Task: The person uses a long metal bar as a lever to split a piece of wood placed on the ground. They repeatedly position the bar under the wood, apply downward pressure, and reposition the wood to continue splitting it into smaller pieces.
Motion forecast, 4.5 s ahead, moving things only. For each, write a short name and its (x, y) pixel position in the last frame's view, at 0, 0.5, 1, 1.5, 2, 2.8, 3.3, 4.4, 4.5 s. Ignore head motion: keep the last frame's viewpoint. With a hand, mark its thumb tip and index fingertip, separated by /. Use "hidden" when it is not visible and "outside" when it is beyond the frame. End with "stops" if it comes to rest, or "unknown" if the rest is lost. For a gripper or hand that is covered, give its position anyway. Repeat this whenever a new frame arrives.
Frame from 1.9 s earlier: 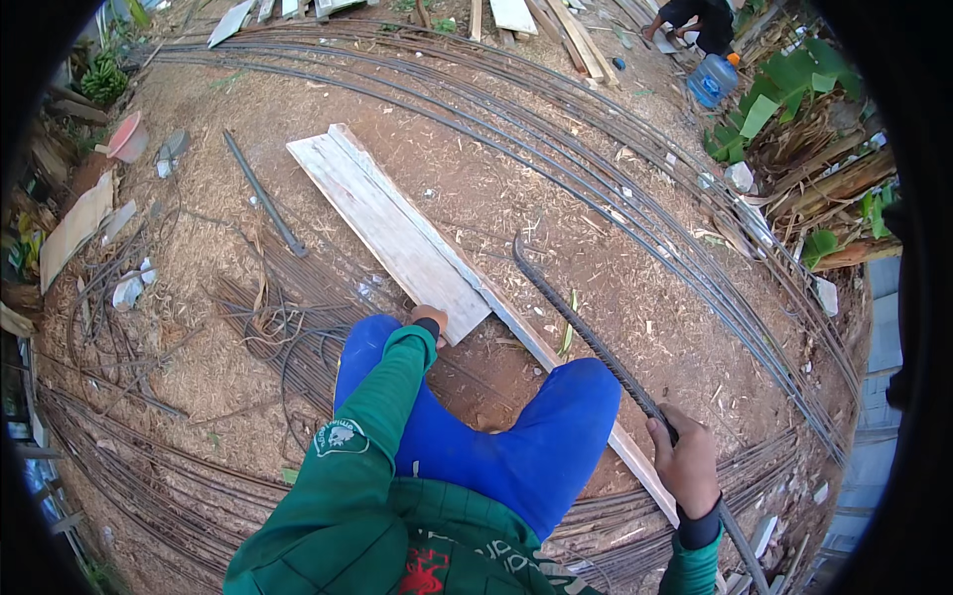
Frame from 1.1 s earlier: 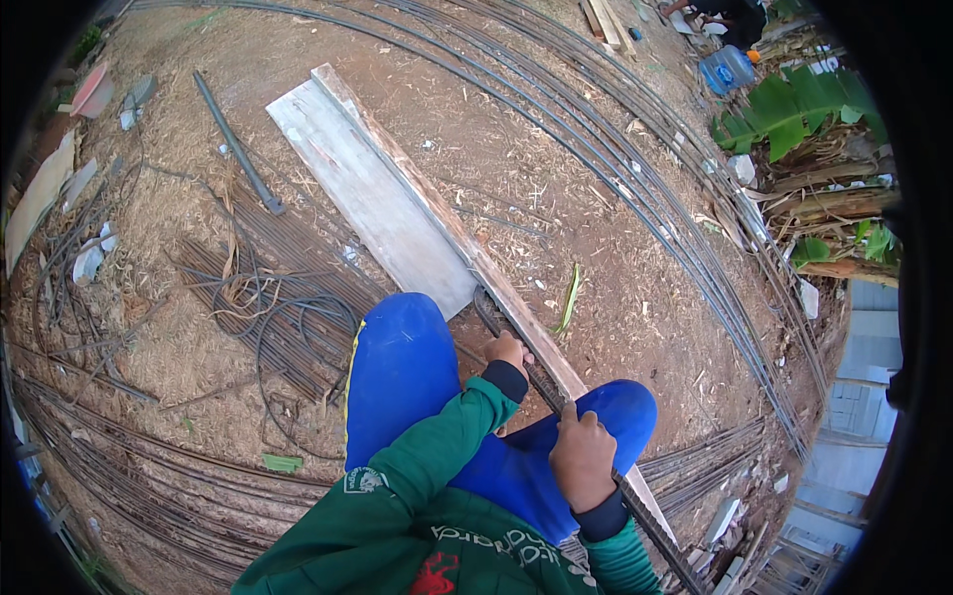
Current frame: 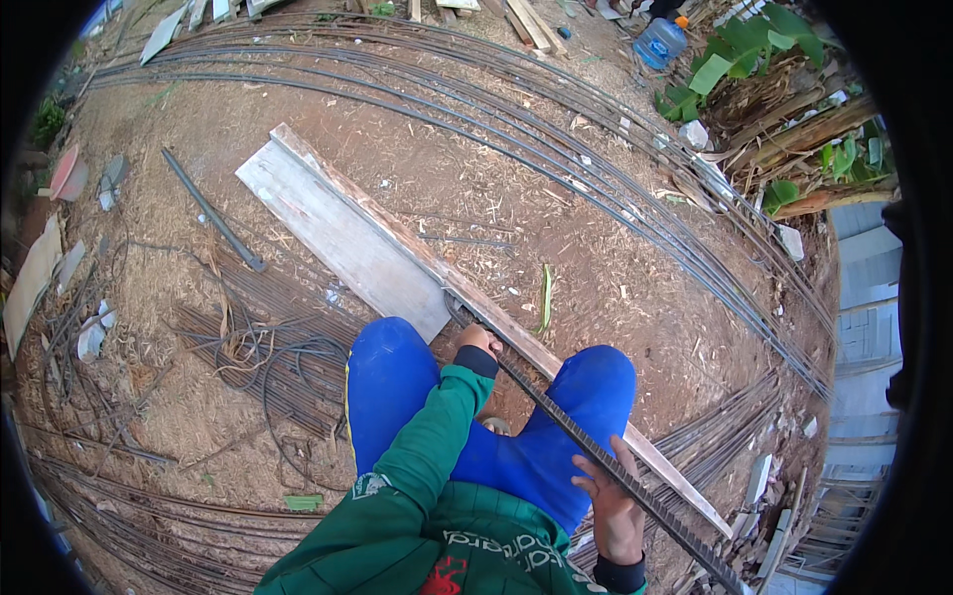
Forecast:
hooked steel rebar crowbar: (548, 405) (562, 304) (283, 376) (305, 363) (275, 385) (392, 320) (329, 396) (307, 407) (308, 403)
pale wooden plank with a long batten attached: (399, 271) (399, 271) (399, 271) (388, 274) (369, 285) (367, 231) stops
left hand: (476, 327)/(478, 328) (596, 584)/(559, 55) (66, 457)/(88, 449) (67, 447)/(88, 458) (70, 449)/(86, 458) (325, 496)/(318, 448) (180, 570)/(198, 567) (193, 510)/(183, 529) (193, 510)/(182, 530)
right hand: (609, 491)/(606, 453) (511, 303)/(520, 320) (625, 288)/(616, 282) (625, 430)/(605, 439) (606, 420)/(601, 429) (415, 320)/(391, 337) (364, 379)/(337, 405) (342, 390)/(333, 406) (350, 384)/(341, 398)

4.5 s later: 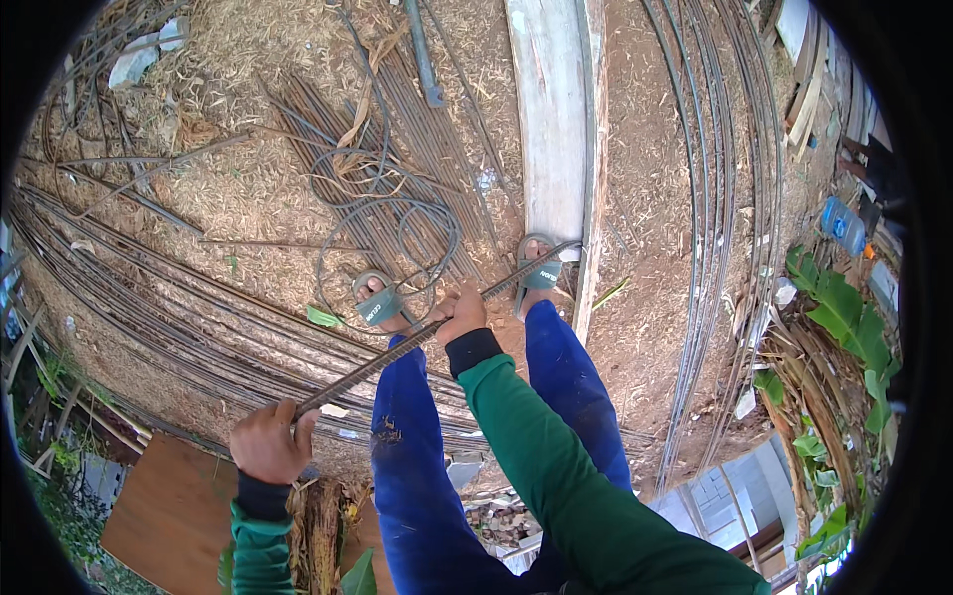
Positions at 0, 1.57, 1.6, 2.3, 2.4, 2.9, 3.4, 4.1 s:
hooked steel rebar crowbar: (441, 321) (531, 367) (532, 367) (443, 296) (422, 280) (404, 279) (533, 351) (736, 353)
left hand: (310, 411)/(285, 423) (464, 557)/(437, 559) (469, 559)/(442, 562) (295, 393)/(276, 382) (270, 354)/(252, 347) (275, 333)/(256, 329) (470, 526)/(434, 517) (824, 478)/(834, 454)
right hand: (459, 283)/(447, 294) (516, 300)/(515, 316) (517, 298)/(517, 315) (454, 259)/(458, 269) (439, 254)/(444, 261) (427, 252)/(424, 260) (527, 280)/(530, 299) (645, 265)/(641, 270)

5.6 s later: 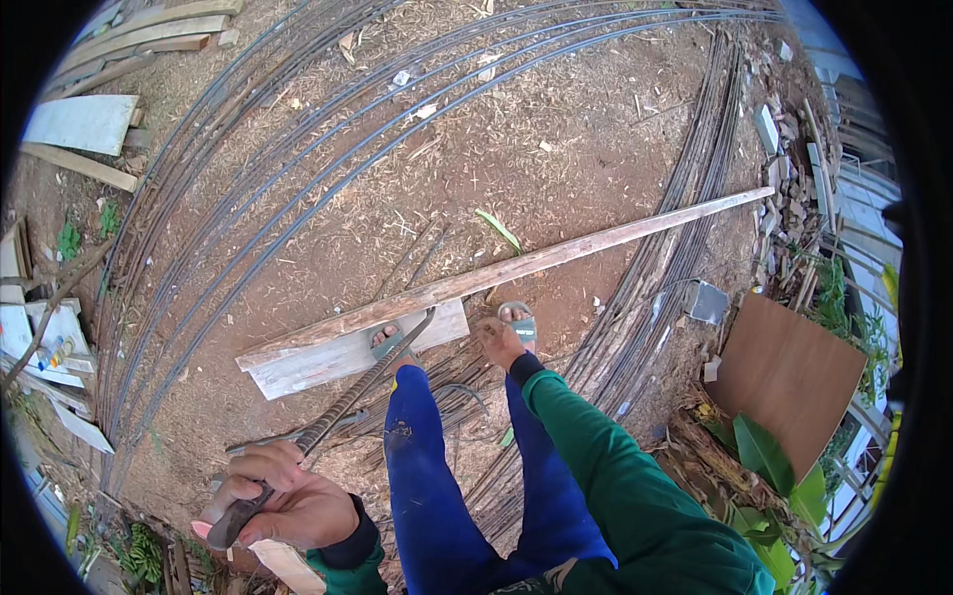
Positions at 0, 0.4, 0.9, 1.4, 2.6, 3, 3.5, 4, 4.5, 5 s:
hooked steel rebar crowbar: (365, 384) (398, 361) (370, 377) (327, 427) (466, 360) (521, 394) (528, 406) (493, 386) (491, 375) (509, 380)
pale wooden plank with a long batten attached: (395, 324) (395, 324) (395, 324) (362, 351) (376, 310) stops
left hand: (240, 542)/(257, 482) (234, 571)/(251, 507) outside/(245, 522) unknown
right hand: (478, 332)/(477, 321) (593, 299)/(591, 301) (646, 230)/(639, 242) (640, 220)/(636, 225) (516, 326)/(516, 297) (610, 414)/(619, 407) (592, 460)/(595, 459) (543, 430)/(544, 430) (531, 419)/(533, 423) (572, 442)/(577, 433)

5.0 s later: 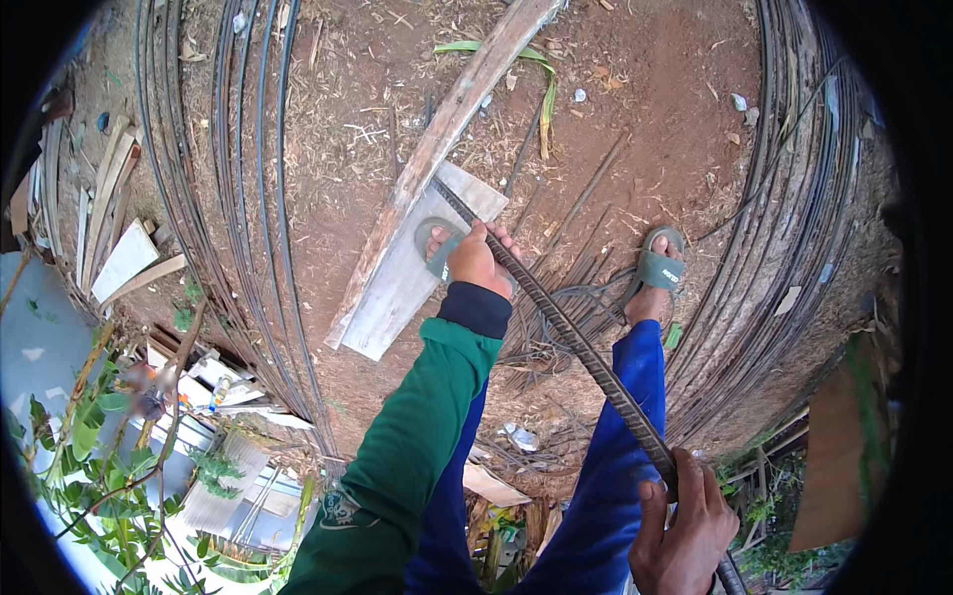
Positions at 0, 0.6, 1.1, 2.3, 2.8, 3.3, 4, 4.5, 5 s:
hooked steel rebar crowbar: (563, 324) (611, 271) (583, 288) (571, 279) (616, 252) (558, 233) (479, 253) (476, 216) (267, 284)
pale wooden plank with a long batten attached: (410, 231) (410, 231) (410, 231) (410, 231) (410, 231) (410, 246) (367, 264) (355, 257) (358, 257)
left hand: (477, 220)/(491, 224) (542, 224)/(553, 227) (493, 218)/(508, 219) (512, 219)/(534, 221) (420, 290)/(432, 286) (404, 283)/(425, 270) (363, 276)/(384, 276) (352, 274)/(367, 270) (357, 267)/(375, 265)
right hand: (659, 477)/(686, 446) (699, 324)/(703, 321) (681, 370)/(690, 374) (709, 413)/(720, 396) (742, 419)/(758, 391) (664, 462)/(726, 424) (527, 440)/(618, 410) (567, 272)/(604, 250) outside

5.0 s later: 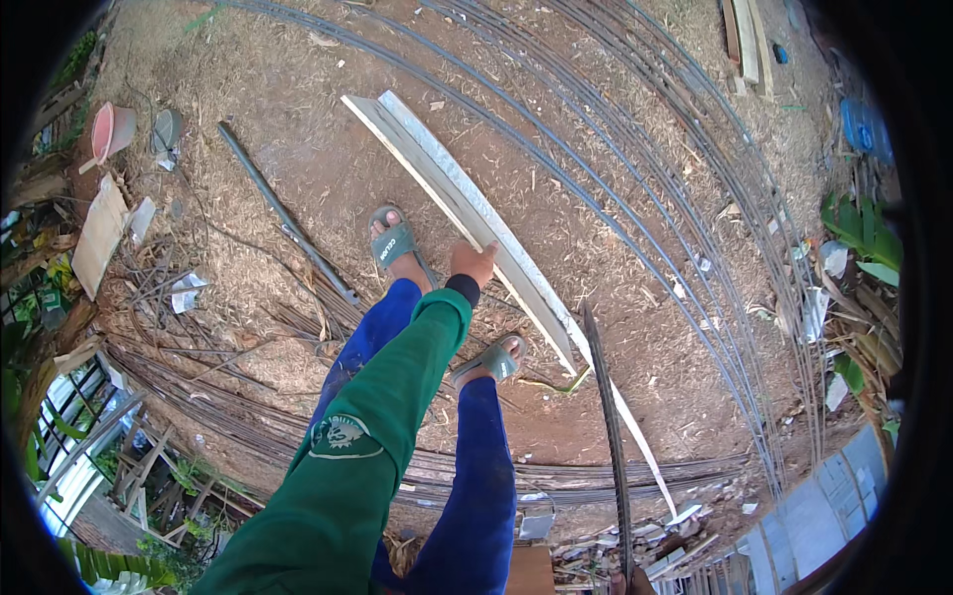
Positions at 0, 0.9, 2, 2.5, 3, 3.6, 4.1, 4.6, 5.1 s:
hooked steel rebar crowbar: (612, 431) (496, 13) (449, 18) outside outside (52, 118) hidden hidden hidden
pale wooden plank with a long batten attached: (506, 260) (463, 206) (377, 158) stops
left hand: (491, 242)/(481, 251) (472, 199)/(463, 210) (476, 47)/(458, 45) outside outside unknown
right hand: (619, 575)/(617, 582) (704, 280)/(687, 310) unknown

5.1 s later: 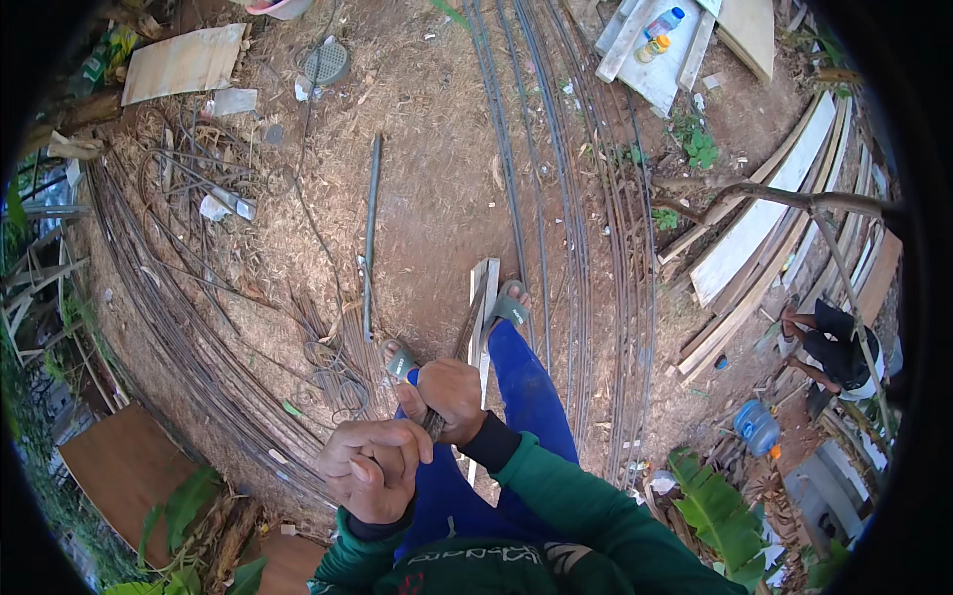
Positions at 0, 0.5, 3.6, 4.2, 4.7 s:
hooked steel rebar crowbar: (451, 379) (334, 341) (535, 352) (517, 362) (510, 376)
pale wooden plank with a long batten attached: (481, 330) (481, 330) (480, 348) stops
left hand: (345, 471)/(388, 435) (178, 377)/(199, 343) (488, 347)/(478, 349) (488, 358)/(476, 347) (470, 349)/(459, 330)
right hand: (395, 385)/(427, 403) (283, 374)/(276, 364) (632, 437)/(609, 448) (608, 448)/(584, 457) (594, 441)/(572, 447)

